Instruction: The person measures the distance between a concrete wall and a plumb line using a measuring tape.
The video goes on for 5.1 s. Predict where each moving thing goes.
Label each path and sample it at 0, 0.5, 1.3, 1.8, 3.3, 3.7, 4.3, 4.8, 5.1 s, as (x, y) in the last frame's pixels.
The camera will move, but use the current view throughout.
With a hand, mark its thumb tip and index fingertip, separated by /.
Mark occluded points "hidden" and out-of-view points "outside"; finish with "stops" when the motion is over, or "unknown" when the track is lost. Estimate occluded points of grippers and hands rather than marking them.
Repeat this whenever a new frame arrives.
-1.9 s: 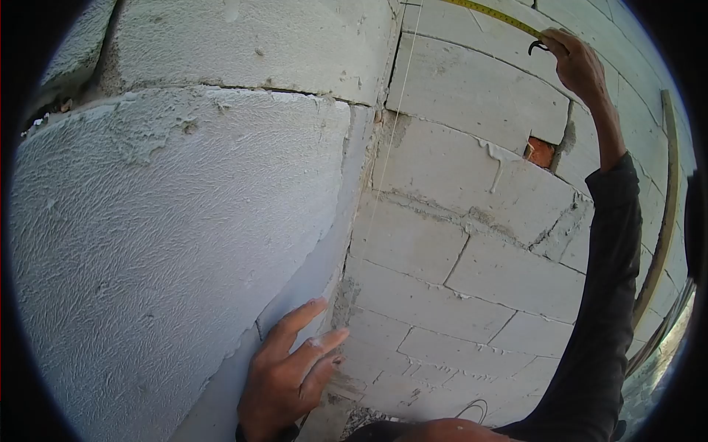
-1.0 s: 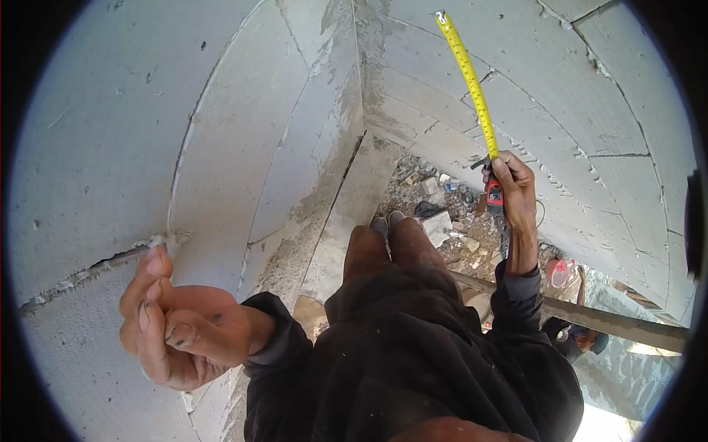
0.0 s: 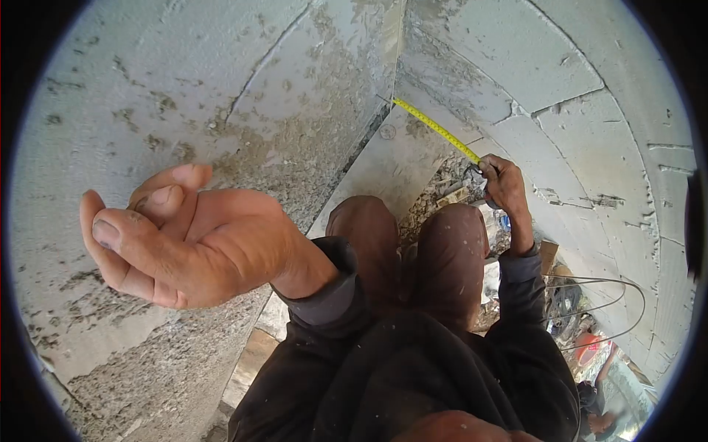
red and black measuring tape with yellow blade: (479, 164) (472, 160) (465, 164) stops
left hand: (103, 226)/(91, 193) (302, 137)/(288, 122) (217, 194)/(201, 187) (217, 191)/(201, 186) (270, 201)/(268, 186) (277, 221)/(275, 207) (316, 254)/(326, 233) (315, 253)/(327, 228) unknown
right hand: (483, 164)/(480, 169) (476, 162)/(475, 167) (468, 165)/(469, 165) (465, 169)/(466, 168) (467, 167)/(468, 165) (467, 167)/(468, 165) (465, 169)/(465, 168) stops

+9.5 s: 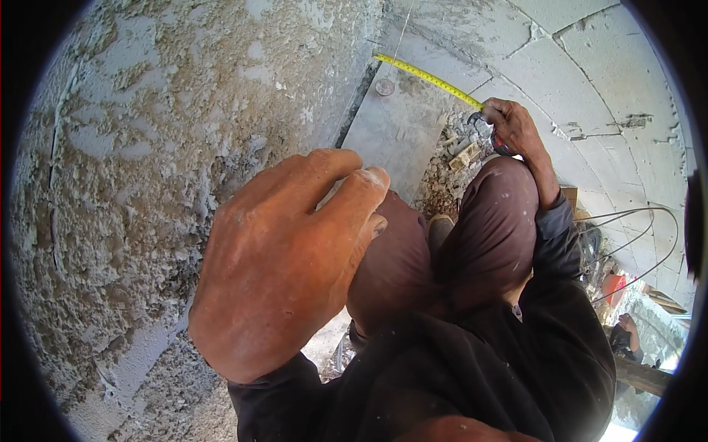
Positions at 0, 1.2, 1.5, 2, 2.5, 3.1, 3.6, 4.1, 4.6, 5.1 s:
red and black measuring tape with yellow blade: (481, 107) (545, 115) (480, 167) (483, 192) (466, 189) (462, 179) (466, 178) (464, 181) (463, 184) (466, 187)
left hand: (355, 225)/(373, 177) (523, 175)/(516, 123) (509, 158)/(505, 130) (407, 181)/(444, 175) (379, 183)/(423, 188) (391, 153)/(428, 171) (400, 146)/(434, 166) unknown
right hand: (484, 110)/(486, 113) (546, 115)/(537, 110) (511, 166)/(499, 145) (430, 50)/(424, 49) (377, 54)/(368, 53) (375, 50)/(365, 51) (371, 52)/(365, 50) (373, 51)/(366, 51) (372, 53)/(366, 52) (397, 46)/(391, 46)

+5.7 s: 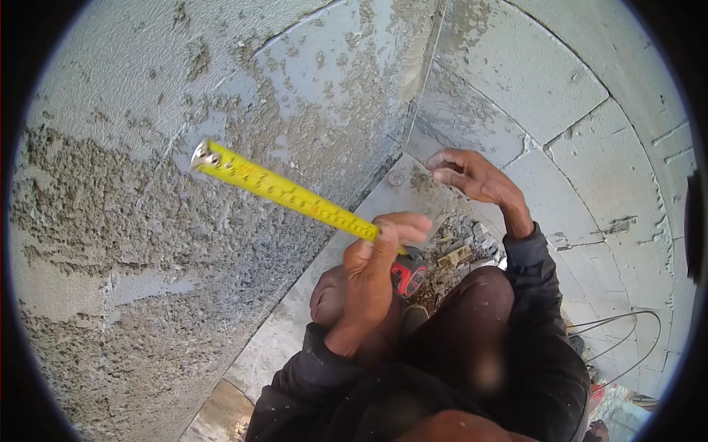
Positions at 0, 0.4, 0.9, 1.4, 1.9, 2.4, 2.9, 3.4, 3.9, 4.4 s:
red and black measuring tape with yellow blade: (406, 271) (510, 280) (509, 227) (489, 244) (484, 240) (481, 241) stops
left hand: (386, 225)/(420, 236) (532, 224)/(519, 192) (111, 401)/(97, 419) (123, 384)/(97, 385) (124, 382)/(97, 384) (125, 379)/(97, 385) (125, 378)/(96, 387) (124, 380)/(95, 393) unknown
right hand: (434, 176)/(431, 166) (528, 232)/(510, 216) (513, 226)/(510, 226) (486, 223)/(485, 222) (477, 218)/(479, 217) (475, 217)/(475, 219) (473, 217)/(472, 217) (472, 218)/(471, 219) stops

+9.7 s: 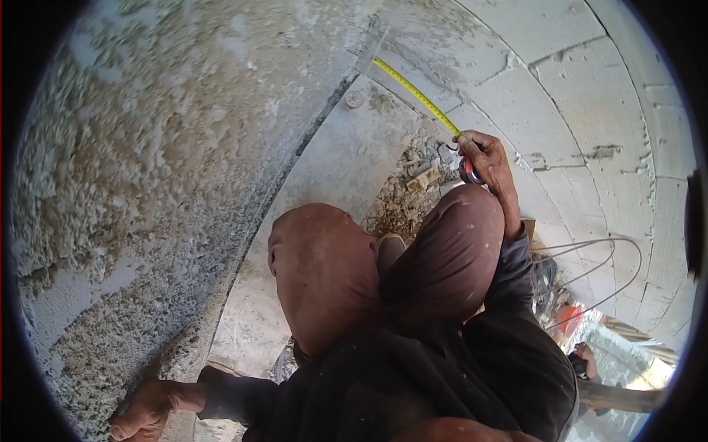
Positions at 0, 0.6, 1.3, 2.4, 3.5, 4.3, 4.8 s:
red and black measuring tape with yellow blade: (469, 166) (538, 200) (394, 209) (357, 207) (364, 196) (373, 188) (378, 179)
left hand: (132, 421)/(102, 437) (497, 249)/(449, 154) (382, 176)/(375, 137) (296, 183)/(313, 156) (308, 173)/(326, 164) (322, 158)/(338, 160) (335, 146)/(345, 148)
right hand: (462, 139)/(459, 145) (537, 213)/(537, 205) (490, 274)/(503, 259) (437, 157)/(441, 152) (356, 62)/(355, 56) (362, 60)/(356, 55) (362, 54)/(357, 50)

